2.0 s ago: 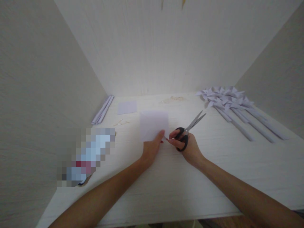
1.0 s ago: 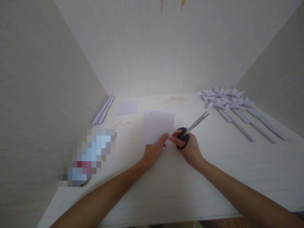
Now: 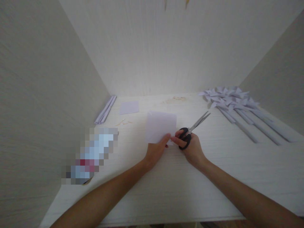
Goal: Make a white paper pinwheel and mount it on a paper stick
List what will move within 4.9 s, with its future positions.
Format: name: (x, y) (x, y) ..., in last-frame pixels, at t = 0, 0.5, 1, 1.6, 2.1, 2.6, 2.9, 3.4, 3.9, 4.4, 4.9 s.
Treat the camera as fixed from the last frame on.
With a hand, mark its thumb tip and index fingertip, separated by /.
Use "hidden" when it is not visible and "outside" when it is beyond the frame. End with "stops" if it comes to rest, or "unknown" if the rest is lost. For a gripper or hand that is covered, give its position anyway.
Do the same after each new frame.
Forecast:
white paper square with diagonal cuts: (161, 127) (151, 121) (154, 120) (162, 122) (163, 122) (153, 117) (149, 117) stops
black-handled scissors: (191, 129) (189, 127) (187, 129) (189, 126) (191, 125) (181, 127) (176, 134) (173, 139) stops
left hand: (169, 133)/(168, 137) (160, 126)/(162, 131) (162, 125)/(163, 128) (169, 131)/(169, 133) (171, 135)/(171, 135) (163, 126)/(161, 126) (159, 124)/(158, 124) stops
right hand: (171, 137)/(176, 137) (177, 132)/(175, 136) (174, 139)/(177, 139) (177, 135)/(179, 135) (178, 133)/(180, 134) (176, 136)/(178, 143) (173, 140)/(183, 151) (171, 145)/(183, 155) stops

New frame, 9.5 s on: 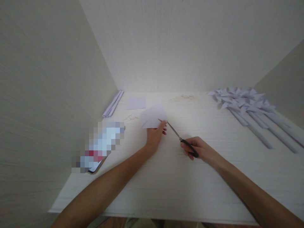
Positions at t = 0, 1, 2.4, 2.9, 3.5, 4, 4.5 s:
white paper square with diagonal cuts: (153, 117) (152, 116) (180, 121) (172, 119) (176, 129) (167, 119) (169, 120)
black-handled scissors: (180, 137) (180, 136) (213, 119) (217, 123) (210, 122) (200, 123) (199, 126)
left hand: (165, 121)/(164, 124) (164, 120)/(163, 122) (178, 131)/(177, 133) (177, 131)/(177, 133) (181, 136)/(178, 134) (175, 127)/(171, 127) (176, 128)/(172, 132)
right hand: (178, 144)/(190, 156) (178, 143)/(189, 154) (196, 125)/(199, 125) (199, 123)/(201, 127) (190, 128)/(196, 130) (184, 132)/(189, 132) (181, 137)/(187, 134)

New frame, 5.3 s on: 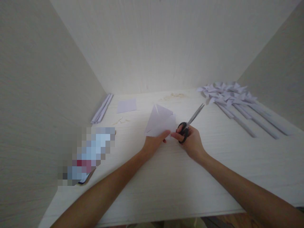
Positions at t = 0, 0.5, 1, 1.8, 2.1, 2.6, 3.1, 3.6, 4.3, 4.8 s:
white paper square with diagonal cuts: (161, 122) (141, 118) stops
black-handled scissors: (189, 124) (176, 128) (171, 139) stops
left hand: (169, 130)/(165, 139) (151, 119)/(149, 118) (152, 120)/(152, 118) (152, 120)/(152, 119) (153, 120)/(152, 119) (153, 120)/(152, 119) (152, 120)/(152, 119) (153, 120)/(152, 119) (154, 120)/(154, 121) (154, 121)/(154, 122)
right hand: (170, 134)/(178, 132) (172, 134)/(177, 145) (170, 147)/(181, 155) stops

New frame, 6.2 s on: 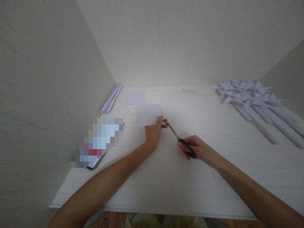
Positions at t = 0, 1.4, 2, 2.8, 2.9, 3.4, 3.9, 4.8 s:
white paper square with diagonal cuts: (149, 113) (149, 114) (156, 115) (172, 117) (173, 117) (177, 123) (169, 114) (169, 116)
black-handled scissors: (178, 137) (178, 137) (191, 124) (196, 121) (198, 120) (212, 114) (199, 119) (194, 125)
left hand: (162, 116)/(164, 117) (162, 116)/(163, 117) (169, 118)/(170, 120) (166, 116)/(166, 116) (165, 116)/(166, 117) (182, 131)/(179, 123) (174, 122)/(172, 119) (177, 123)/(174, 122)
right hand: (175, 144)/(187, 156) (175, 144)/(188, 156) (180, 132)/(181, 139) (183, 130)/(185, 133) (186, 129)/(187, 131) (196, 119)/(198, 122) (186, 126)/(184, 126) (177, 136)/(181, 134)

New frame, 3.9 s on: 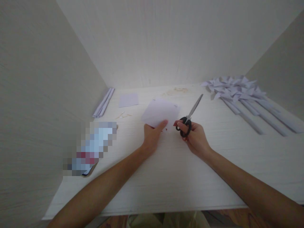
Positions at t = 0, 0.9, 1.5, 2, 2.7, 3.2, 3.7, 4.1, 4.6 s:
white paper square with diagonal cuts: (161, 114) (161, 116) (163, 115) (164, 115) (165, 116) (165, 117) (151, 114) (144, 113) (145, 113)
black-handled scissors: (190, 116) (185, 122) (188, 121) (186, 121) (186, 121) (185, 120) (182, 121) (174, 136) (174, 136)
left hand: (166, 121)/(164, 118) (169, 122)/(166, 122) (172, 123)/(170, 125) (172, 124)/(169, 124) (172, 124)/(170, 125) (173, 124)/(171, 124) (161, 117)/(160, 118) (155, 114)/(156, 116) (156, 115)/(156, 117)
right hand: (178, 124)/(176, 125) (170, 134)/(174, 132) (172, 130)/(176, 129) (170, 131)/(175, 132) (171, 129)/(174, 133) (172, 128)/(175, 133) (172, 132)/(175, 133) (170, 147)/(183, 153) (170, 146)/(184, 153)

